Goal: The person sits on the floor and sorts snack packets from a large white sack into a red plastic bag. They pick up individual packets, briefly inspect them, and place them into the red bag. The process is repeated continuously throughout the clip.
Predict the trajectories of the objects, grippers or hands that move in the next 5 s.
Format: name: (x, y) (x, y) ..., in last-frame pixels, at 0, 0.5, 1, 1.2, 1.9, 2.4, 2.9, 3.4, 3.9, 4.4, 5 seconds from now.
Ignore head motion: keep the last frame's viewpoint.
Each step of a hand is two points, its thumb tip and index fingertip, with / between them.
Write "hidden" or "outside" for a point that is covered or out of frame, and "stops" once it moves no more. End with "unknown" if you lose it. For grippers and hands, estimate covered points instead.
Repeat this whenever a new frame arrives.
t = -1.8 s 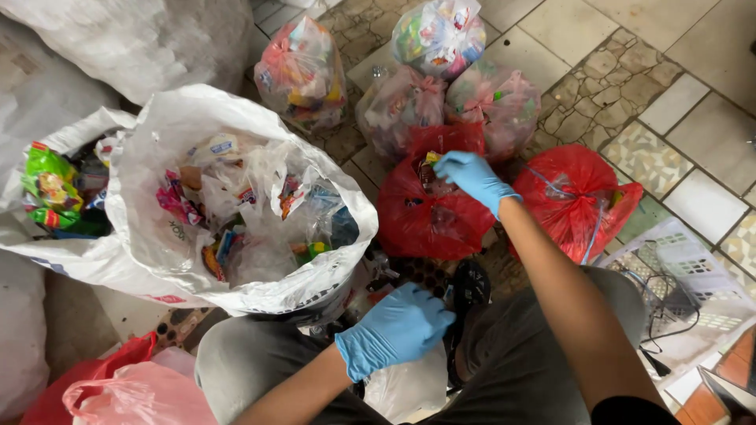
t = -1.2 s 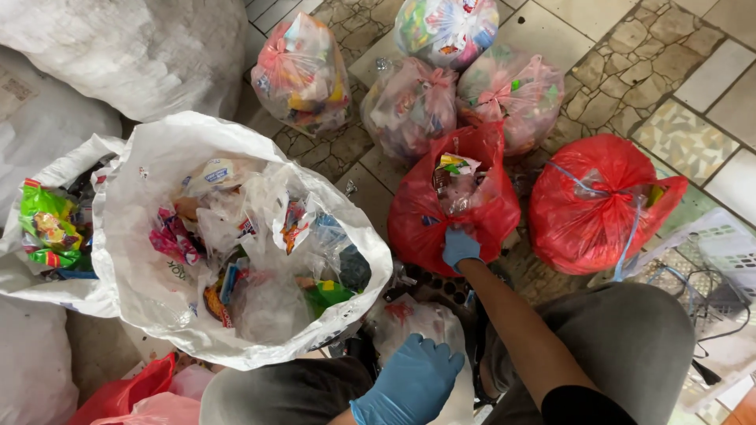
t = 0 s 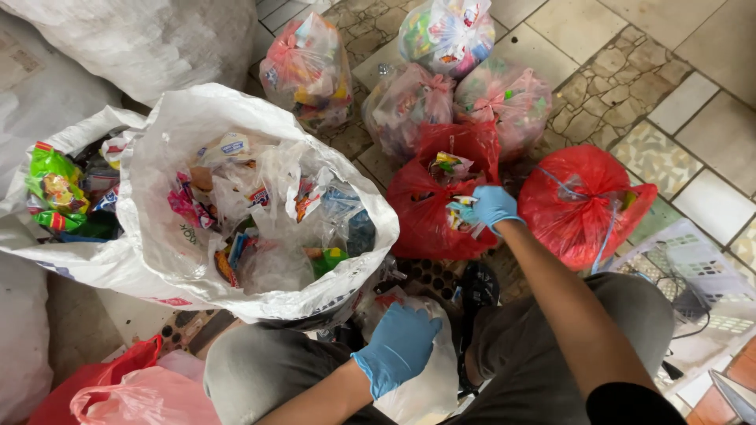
white and red instant noodle wrapper: (464, 215) (473, 204) (469, 175) (472, 137) (351, 142) (258, 202) (251, 221) (281, 203) stops
narrow yellow and green sachet: hidden hidden (461, 224) (461, 224) (461, 224) (461, 224) (461, 224) (461, 224) (454, 226) (455, 223) (485, 152)
left hand: (422, 342)/(440, 320) (431, 321)/(439, 310) (448, 307)/(460, 268) (471, 270)/(483, 222) (333, 159)/(347, 131) (304, 262)/(298, 211) (305, 260)/(277, 218) (321, 256)/(308, 198) (299, 356)/(305, 310) (289, 307)/(296, 285) (408, 257)/(422, 228)
right hand: (475, 206)/(476, 201) (487, 199)/(494, 184) (489, 172)/(491, 162) (489, 137)/(491, 123) (425, 185)/(419, 163) (370, 229)/(380, 230) (389, 237)/(408, 248) (453, 166)/(444, 167) (452, 235)/(454, 236) (458, 229)/(459, 231) (505, 149)/(499, 135)

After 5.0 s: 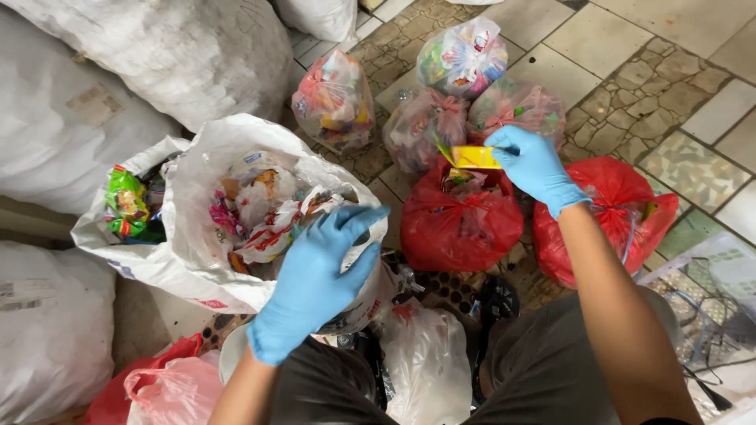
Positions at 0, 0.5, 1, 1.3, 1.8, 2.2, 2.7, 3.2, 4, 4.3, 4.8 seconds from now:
narrow yellow and green sachet: (472, 157) (412, 173) (284, 162) (278, 184) (270, 218) (266, 233) stops
left hand: (372, 242)/(382, 215) (397, 168)/(393, 164) (273, 160)/(279, 132) (303, 266)/(294, 227) (323, 277)/(307, 235) (298, 255)/(281, 218) (344, 253)/(357, 211) (423, 337)/(437, 313) (419, 363)/(429, 341) (417, 362)/(428, 342) (430, 318)/(434, 309)
right hand: (494, 155)/(488, 142) (437, 172)/(430, 157) (439, 167)/(427, 165) (449, 158)/(438, 158) (459, 166)/(452, 167) (462, 170)/(459, 171) (475, 219)/(474, 228) (460, 261)/(459, 246) (447, 246)/(444, 239) (454, 239)/(453, 236) (477, 188)/(501, 199)

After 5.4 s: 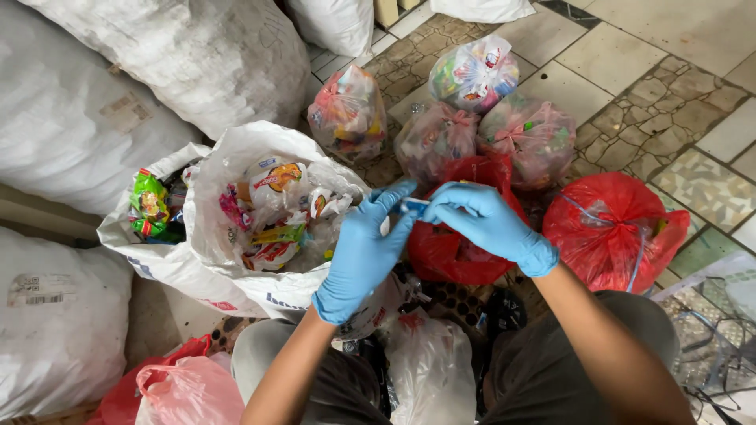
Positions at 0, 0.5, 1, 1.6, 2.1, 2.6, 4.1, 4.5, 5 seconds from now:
small blue and white sachet: (413, 207) (287, 210) (296, 222) (287, 218) (291, 218) (297, 222) hidden hidden (288, 207)
yellow packet with red logo: hidden hidden hidden hidden (487, 237) (451, 149) (306, 224) (303, 215) (303, 215)
left hand: (414, 213)/(415, 182) (283, 204)/(290, 202) (289, 223)/(293, 219) (290, 209)/(290, 196) (293, 208)/(296, 196) (307, 202)/(314, 185) (319, 246)/(313, 223) (306, 225)/(291, 200) (292, 222)/(302, 211)
right hand: (437, 207)/(427, 215) (470, 176)/(461, 178) (470, 249)/(471, 252) (453, 252)/(455, 245) (495, 218)/(494, 208) (483, 149)/(477, 141) (473, 175)/(468, 174) (476, 215)/(472, 219) (452, 273)/(454, 272)

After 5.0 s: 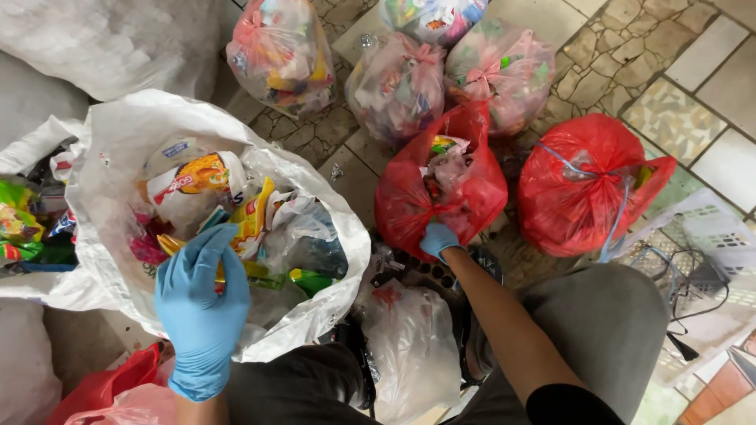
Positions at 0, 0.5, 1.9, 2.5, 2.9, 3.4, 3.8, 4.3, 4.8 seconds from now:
green seasoning packet: hidden hidden (413, 241) (412, 247) (407, 244) (400, 246) (236, 204) (252, 226) (263, 240)
left hand: (220, 249)/(232, 232) (225, 249)/(232, 223) (392, 224)/(389, 197) (379, 223)/(395, 212) (390, 241)/(388, 204) (381, 229)/(380, 210) (254, 204)/(263, 194) (299, 252)/(297, 249) (258, 251)/(260, 241)
right hand: (426, 241)/(426, 238) (434, 232)/(433, 226) (433, 217)/(408, 199) (416, 213)/(393, 195) (407, 223)/(392, 201) (410, 227)/(398, 228) (427, 208)/(403, 184) (450, 170)/(436, 152) (453, 167)/(450, 173)

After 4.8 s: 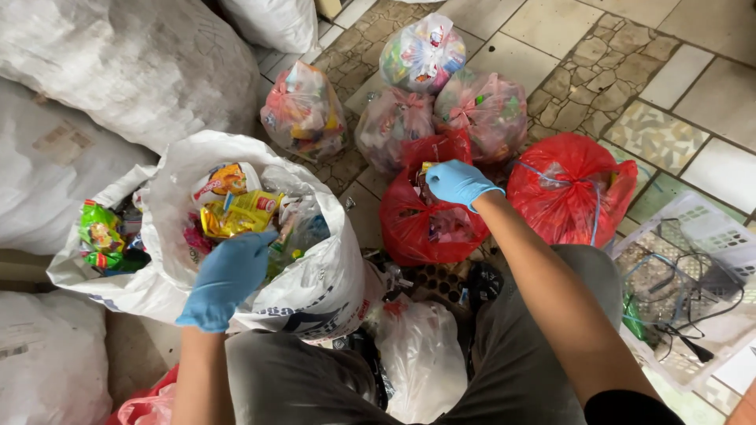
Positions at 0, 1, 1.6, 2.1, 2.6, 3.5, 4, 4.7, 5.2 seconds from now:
thin white wrapper strip: hidden hidden (433, 186) (361, 206) (328, 211) (273, 219) stops
small white and dark blue wrapper: hidden hidden hidden hidden hidden hidden (446, 180) (247, 225) (279, 206)
left hand: (272, 244)/(274, 239) (396, 342)/(410, 322) (412, 255)/(412, 227) (340, 217)/(341, 223) (281, 227)/(282, 207) (429, 328)/(423, 330) (425, 268)/(440, 249) (253, 208)/(260, 193) (304, 261)/(307, 243)
right hand: (431, 179)/(431, 185) (453, 238)/(452, 241) (455, 180)/(452, 182) (415, 191)/(410, 195) (448, 168)/(445, 175) (435, 241)/(440, 238) (451, 173)/(446, 174) (384, 195)/(368, 201) (409, 178)/(398, 182)

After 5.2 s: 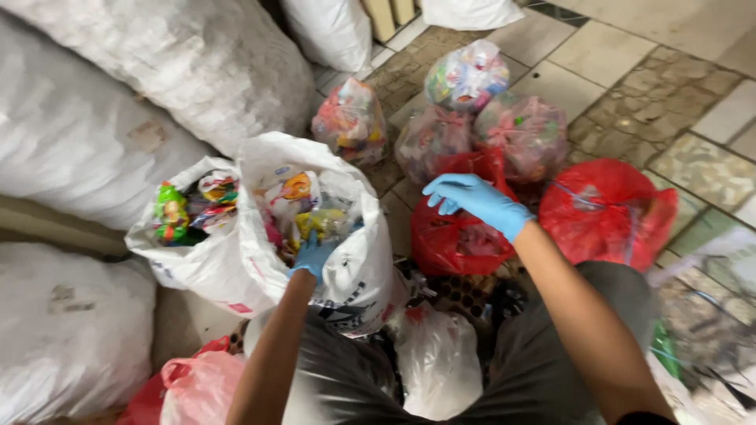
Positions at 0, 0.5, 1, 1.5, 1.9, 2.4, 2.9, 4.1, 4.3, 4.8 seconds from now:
small white and dark blue wrapper: (323, 202) (344, 194) stops
brown and yellow foil wrapper: (463, 189) (463, 189) (463, 189) (475, 190) (471, 199) (467, 171) (442, 185) (440, 221) (427, 210) hidden
left hand: (335, 258)/(339, 243) (316, 197)/(314, 179) (438, 333)/(442, 331) (446, 352)/(447, 351) (449, 349)/(437, 349) (442, 329)/(440, 328) (440, 232)/(398, 188) (425, 213)/(428, 195) (419, 215)/(418, 195) (305, 216)/(303, 211)
right hand: (436, 189)/(426, 191) (479, 202)/(479, 199) (471, 188)/(467, 183) (460, 204)/(455, 197) (470, 195)/(472, 191) (481, 159)/(483, 154) (460, 169)/(459, 164) (444, 193)/(438, 197) (444, 170)/(426, 164) (463, 158)/(451, 156)

